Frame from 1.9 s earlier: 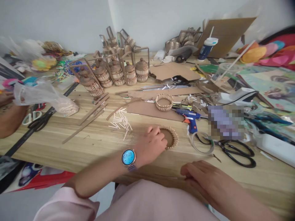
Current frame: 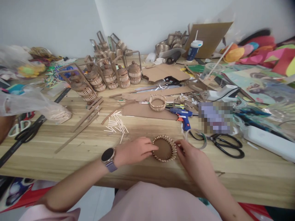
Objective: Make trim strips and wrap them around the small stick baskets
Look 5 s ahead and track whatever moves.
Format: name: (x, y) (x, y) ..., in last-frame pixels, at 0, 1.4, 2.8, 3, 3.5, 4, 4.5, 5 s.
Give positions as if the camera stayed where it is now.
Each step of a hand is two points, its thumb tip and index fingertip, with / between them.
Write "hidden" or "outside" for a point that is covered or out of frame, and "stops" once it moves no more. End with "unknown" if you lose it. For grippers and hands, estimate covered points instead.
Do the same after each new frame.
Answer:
small round stick basket: (164, 149) (159, 139) (159, 136) (159, 130) stops
brown cardboard trim strip: (175, 146) (168, 145) (165, 120) (167, 117) (169, 132) (173, 176) (158, 160) (159, 159)
left hand: (150, 151)/(157, 150) (164, 151)/(161, 154) (161, 148)/(159, 152) (163, 144)/(161, 145) (164, 120)/(172, 114) unknown
right hand: (178, 146)/(176, 147) (174, 158)/(167, 157) (208, 129)/(204, 132) (214, 123)/(211, 127) (216, 137)/(215, 147) (216, 165)/(220, 177) (187, 165)/(183, 163) (192, 145)/(195, 145)

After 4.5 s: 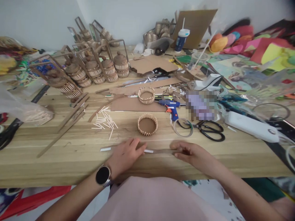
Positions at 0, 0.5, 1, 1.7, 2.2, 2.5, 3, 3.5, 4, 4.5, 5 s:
brown cardboard trim strip: (148, 151) (149, 150) (132, 145) (161, 151) (135, 147) stops
thin roll of double-sided tape: (183, 128) (182, 127) (182, 134) (205, 165) (192, 161) (192, 162) (193, 162) (193, 161) (194, 161) (193, 162) hidden
left hand: (141, 150)/(145, 145) (144, 153)/(147, 144) (167, 144)/(168, 136) (158, 150)/(162, 148) (156, 151)/(162, 152) (156, 152)/(162, 155) (157, 153)/(161, 156) (158, 156)/(158, 157) (158, 157)/(157, 158) (160, 158)/(159, 158) (168, 151)/(165, 152)
right hand: (175, 153)/(172, 152) (180, 133)/(183, 134) (187, 147)/(185, 150) (193, 159)/(196, 166) (175, 155)/(182, 159) (175, 155)/(179, 159) (176, 154)/(177, 159) (176, 153)/(178, 158) (176, 152)/(178, 158) (175, 152)/(177, 156) (175, 148)/(177, 153)

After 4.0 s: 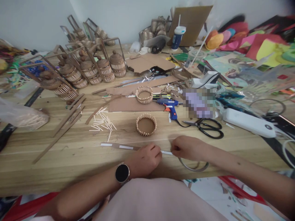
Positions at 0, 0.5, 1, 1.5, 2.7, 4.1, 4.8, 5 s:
brown cardboard trim strip: (135, 148) (134, 148) (135, 147) (165, 147) (127, 141) (117, 133) (154, 156) (141, 144)
thin roll of double-sided tape: (194, 161) (193, 161) hidden hidden (178, 148) (180, 135) (183, 136) (184, 137)
left hand: (158, 157)/(157, 158) (160, 158)/(159, 158) (167, 150)/(164, 151) (167, 147)/(166, 153) (165, 131)/(163, 135) (148, 137)/(150, 140) (151, 161)/(151, 156) (149, 153)/(149, 138)
right hand: (176, 151)/(177, 157) (175, 151)/(177, 155) (175, 147)/(177, 152) (176, 146)/(175, 149) (186, 143)/(181, 146) (179, 144)/(175, 146) (169, 140)/(170, 146) (169, 141)/(171, 146)

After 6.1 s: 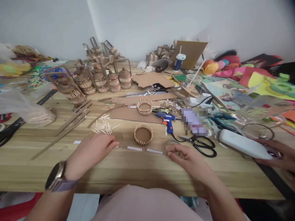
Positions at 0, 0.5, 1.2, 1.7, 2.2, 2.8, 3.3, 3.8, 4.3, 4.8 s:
brown cardboard trim strip: (124, 147) (105, 149) (101, 151) (104, 150) (105, 149) (104, 149) (104, 147) (101, 148) (101, 149) (108, 148)
large black scissors: (200, 144) (200, 144) (200, 144) (200, 144) (200, 144) (200, 144) (200, 144) (200, 144) (202, 145) (173, 164)
left hand: (119, 142)/(113, 149) (148, 152)/(146, 164) (148, 154)/(145, 164) (154, 159)/(152, 168) (155, 154)/(152, 164) (151, 145)/(148, 157) (148, 149)/(148, 154) (144, 149)/(144, 155) (144, 149)/(143, 155) (151, 144)/(150, 149)
right hand: (167, 153)/(168, 158) (154, 153)/(154, 158) (192, 116)/(192, 113) (200, 102)/(204, 99) (200, 99)/(205, 96) (160, 146)/(157, 150) (157, 148)/(155, 150) (180, 137)/(179, 140) (202, 148)/(198, 139) (165, 166)/(164, 158)

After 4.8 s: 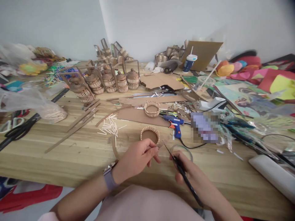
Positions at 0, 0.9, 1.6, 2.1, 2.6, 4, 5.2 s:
brown cardboard trim strip: (115, 149) (117, 149) (117, 150) (115, 151) (122, 157) (152, 156) (153, 151)
large black scissors: (183, 173) (179, 173) (179, 176) (215, 166) (216, 169) stops
left hand: (158, 148)/(156, 154) (166, 151)/(159, 158) (162, 152)/(160, 159) (157, 157)/(158, 162) (159, 163)/(167, 152) (143, 155)/(138, 163) (148, 153)/(149, 151)
right hand: (172, 172)/(171, 164) (164, 171)/(163, 167) (162, 172)/(165, 170) (214, 164)/(212, 155) (161, 161)/(162, 171) unknown

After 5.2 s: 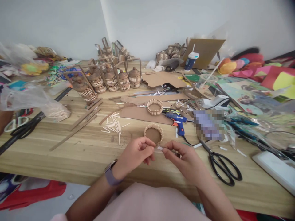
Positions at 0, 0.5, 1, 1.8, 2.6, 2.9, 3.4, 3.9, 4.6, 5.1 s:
brown cardboard trim strip: (158, 147) (158, 149) (163, 147) (160, 146) (160, 147) (162, 148) (165, 143) (164, 142) (152, 142) (154, 142)
left hand: (153, 150)/(154, 148) (156, 153)/(156, 152) (155, 148)/(155, 148) (156, 149)/(157, 154) (156, 151)/(158, 155) (157, 151)/(158, 154) (145, 141)/(145, 143) (142, 139)/(141, 142) (153, 142)/(151, 145) (154, 144)/(153, 147)
right hand: (163, 149)/(166, 158) (161, 149)/(161, 157) (165, 146)/(163, 146) (163, 145)/(161, 150) (164, 147)/(160, 150) (164, 147)/(162, 153) (189, 135)/(187, 139) (186, 134)/(182, 133) (156, 142)/(155, 151) (159, 142)/(158, 151)

